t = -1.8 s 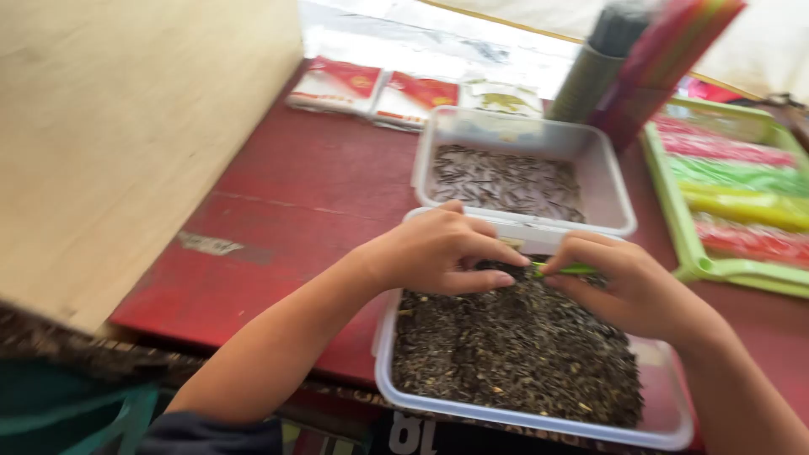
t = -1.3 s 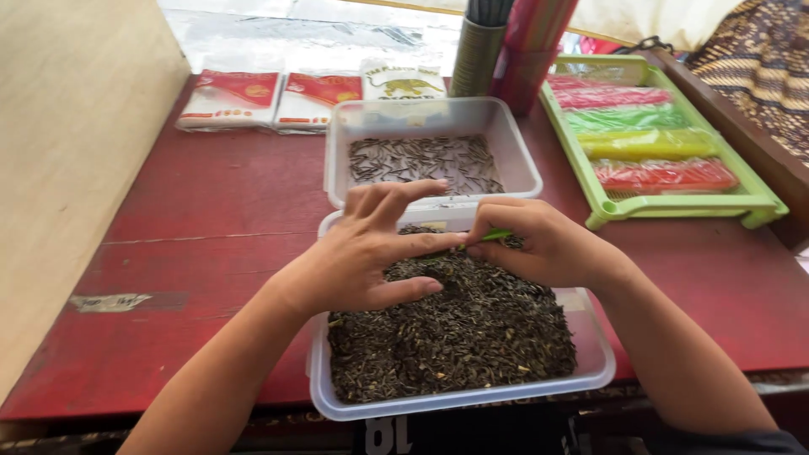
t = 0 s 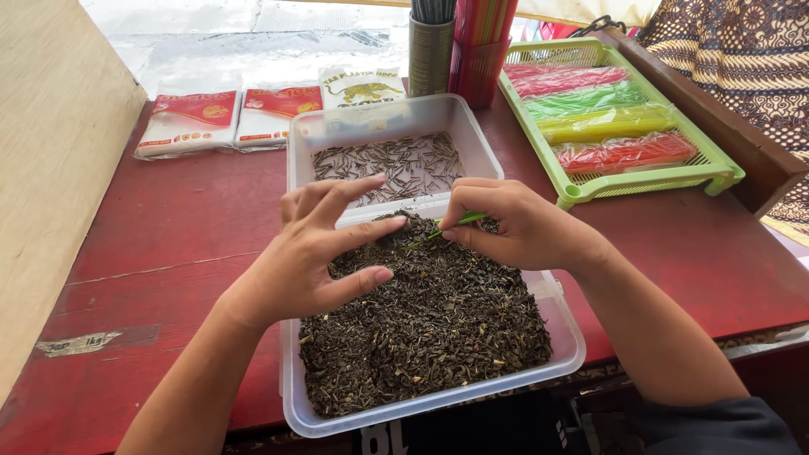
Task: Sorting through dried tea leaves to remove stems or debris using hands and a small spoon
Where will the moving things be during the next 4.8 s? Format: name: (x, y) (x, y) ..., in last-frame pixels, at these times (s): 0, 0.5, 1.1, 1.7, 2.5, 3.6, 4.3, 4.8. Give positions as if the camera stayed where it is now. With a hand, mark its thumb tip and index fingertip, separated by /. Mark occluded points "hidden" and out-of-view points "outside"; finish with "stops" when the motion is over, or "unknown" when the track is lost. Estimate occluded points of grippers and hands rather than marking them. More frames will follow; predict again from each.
small green plastic spoon: (427, 236) (422, 239) (421, 245) (418, 244) (416, 241) (411, 246) (409, 252) (408, 254)
left hand: (390, 277)/(405, 227) (399, 285)/(413, 217) (403, 291)/(425, 242) (403, 290)/(422, 242) (398, 279)/(399, 214) (397, 279)/(403, 233) (407, 301)/(410, 234) (402, 288)/(407, 248)
right hand: (447, 233)/(451, 232) (444, 236)/(449, 234) (434, 250)/(447, 246) (436, 252)/(460, 241) (438, 250)/(465, 240) (431, 255)/(458, 247) (431, 265)/(459, 253) (427, 267)/(455, 256)

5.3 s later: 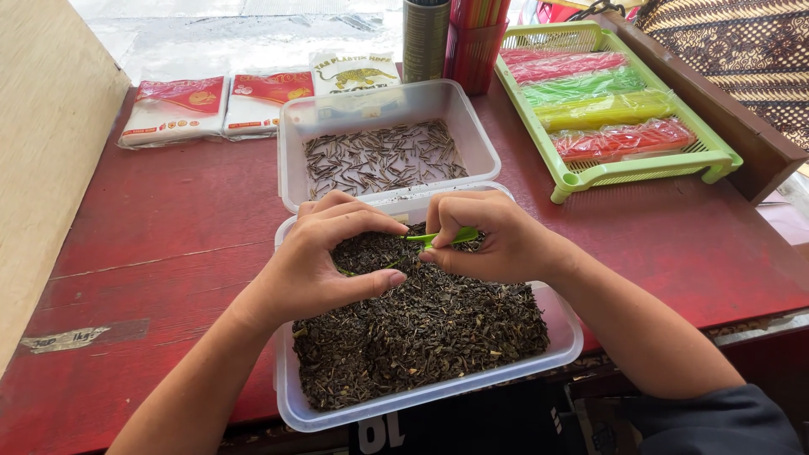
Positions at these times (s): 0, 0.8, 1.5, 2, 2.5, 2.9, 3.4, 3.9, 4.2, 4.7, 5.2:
small green plastic spoon: (404, 244) (405, 249) (403, 241) (410, 238) (402, 246) (387, 223) (384, 219) (394, 227) (389, 227) (380, 214) (383, 219)
left hand: (402, 280)/(404, 236) (396, 269)/(409, 239) (395, 273)/(400, 213) (395, 282)/(398, 221) (397, 285)/(401, 225) (385, 256)/(382, 207) (381, 245)/(380, 203) (381, 254)/(386, 212) (381, 253)/(386, 211) (378, 242)/(374, 196) (375, 245)/(375, 205)
right hand: (424, 255)/(456, 245) (420, 253)/(440, 249) (426, 245)/(446, 242) (431, 240)/(451, 237) (428, 249)/(446, 243) (437, 260)/(420, 229) (444, 250)/(432, 249) (452, 209)/(445, 206) (447, 205)/(438, 194) (432, 303)/(406, 272) (430, 261)/(419, 258)

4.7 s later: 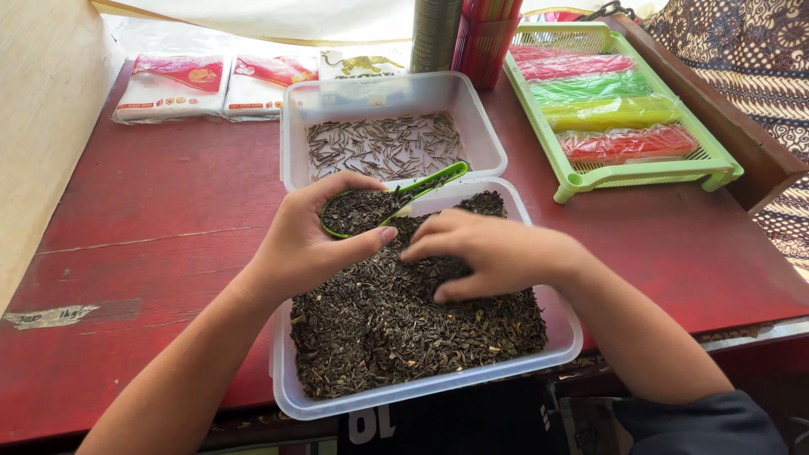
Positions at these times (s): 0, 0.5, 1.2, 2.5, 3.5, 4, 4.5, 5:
small green plastic spoon: (392, 202) (393, 208) (404, 229) (395, 211) (403, 224) stops
left hand: (388, 231)/(386, 184) (384, 234)/(386, 194) (393, 256)/(402, 213) (391, 240)/(392, 195) (395, 253)/(401, 207) stops
right hand: (437, 296)/(412, 264) (439, 254)/(429, 250) (454, 214)/(440, 209) (467, 189)/(467, 177) (434, 226)/(429, 203) (440, 226)/(435, 193) (447, 226)/(438, 192) (447, 226)/(436, 192)

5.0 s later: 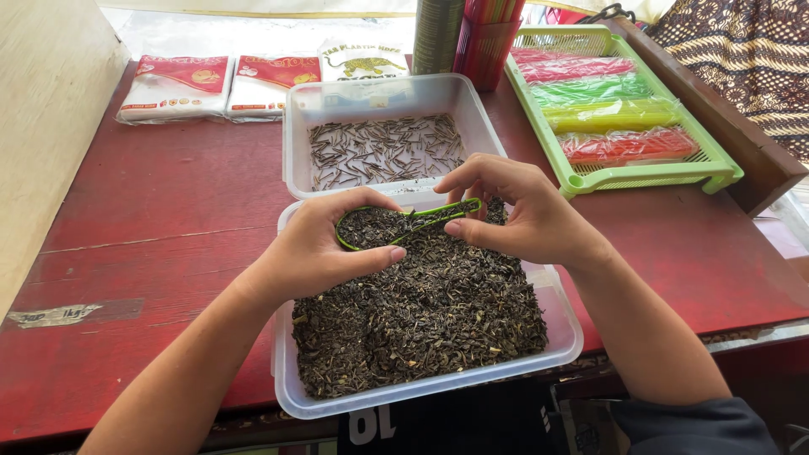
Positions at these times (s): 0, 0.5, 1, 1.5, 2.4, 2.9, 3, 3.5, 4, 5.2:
small green plastic spoon: (403, 222) (408, 225) (406, 227) (405, 226) (400, 220) (396, 219) (397, 220) (409, 238) (409, 239) (404, 212)
left hand: (396, 251)/(402, 206) (396, 256)/(403, 210) (396, 256)/(403, 211) (396, 257)/(403, 212) (392, 249)/(398, 204) (393, 246)/(398, 201) (391, 248)/(399, 203) (400, 266)/(411, 221) (401, 267)/(412, 223) (391, 253)/(384, 177)
right hand: (448, 225)/(437, 192) (451, 212)/(439, 193) (447, 222)/(436, 199) (445, 228)/(437, 200) (465, 204)/(468, 197) (463, 211)/(465, 200) (461, 215)/(461, 202) (440, 251)/(423, 228) (439, 254)/(418, 235) (470, 197)/(475, 179)

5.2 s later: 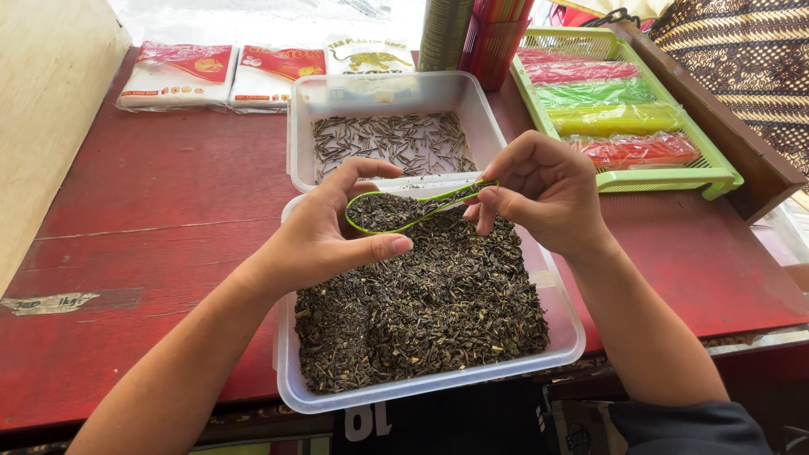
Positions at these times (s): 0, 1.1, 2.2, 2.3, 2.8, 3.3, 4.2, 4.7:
small green plastic spoon: (413, 209) (439, 236) (449, 222) (453, 213) (447, 208) (438, 239) (470, 213) (424, 241)
left hand: (399, 249)/(394, 172) (381, 218)/(377, 158) (387, 232)/(382, 226) (387, 232)/(382, 226) (333, 153)/(330, 189) (344, 166)/(332, 205) (351, 177)/(336, 212) (355, 180)/(341, 215)
right hand: (479, 196)/(485, 177) (508, 156)/(514, 131) (459, 215)/(458, 206) (462, 199)/(462, 189) (491, 159)/(487, 161) (466, 249)/(469, 233) (475, 201)/(481, 194) (438, 238)/(433, 244)

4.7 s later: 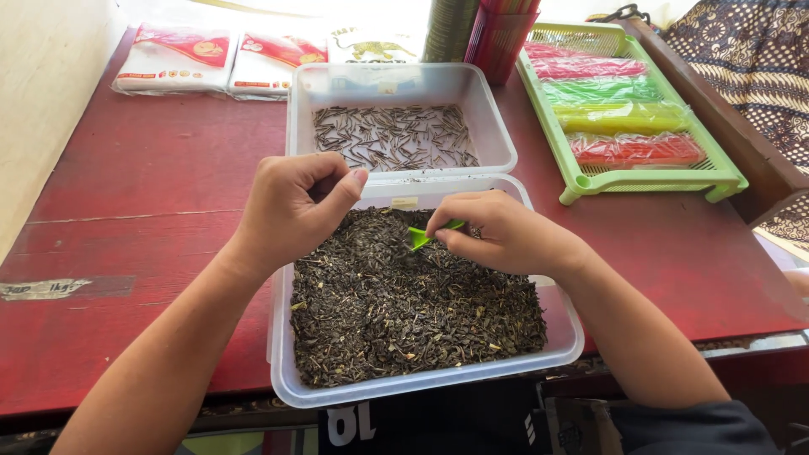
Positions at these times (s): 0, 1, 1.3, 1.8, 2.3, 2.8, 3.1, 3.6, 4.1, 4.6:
small green plastic spoon: (425, 235) (419, 210) (420, 230) (418, 234) (425, 240) (446, 203) (448, 192) (431, 253) (433, 275) (436, 253)
left hand: (356, 170)/(341, 205) (342, 155)/(341, 189) (336, 151)/(337, 187) (345, 158)/(342, 192) (343, 157)/(339, 194) (346, 158)/(342, 195) (347, 158)/(342, 195) (352, 165)/(342, 203) (354, 170)/(341, 205) (354, 172)/(340, 208)
right hand: (439, 232)/(434, 238) (461, 205)/(445, 205) (457, 220)/(441, 187) (455, 240)/(451, 229) (439, 238)/(443, 233) (465, 197)/(451, 199) (468, 192)/(453, 192) (444, 232)/(438, 249) (444, 259)/(430, 276) (468, 217)/(451, 227)

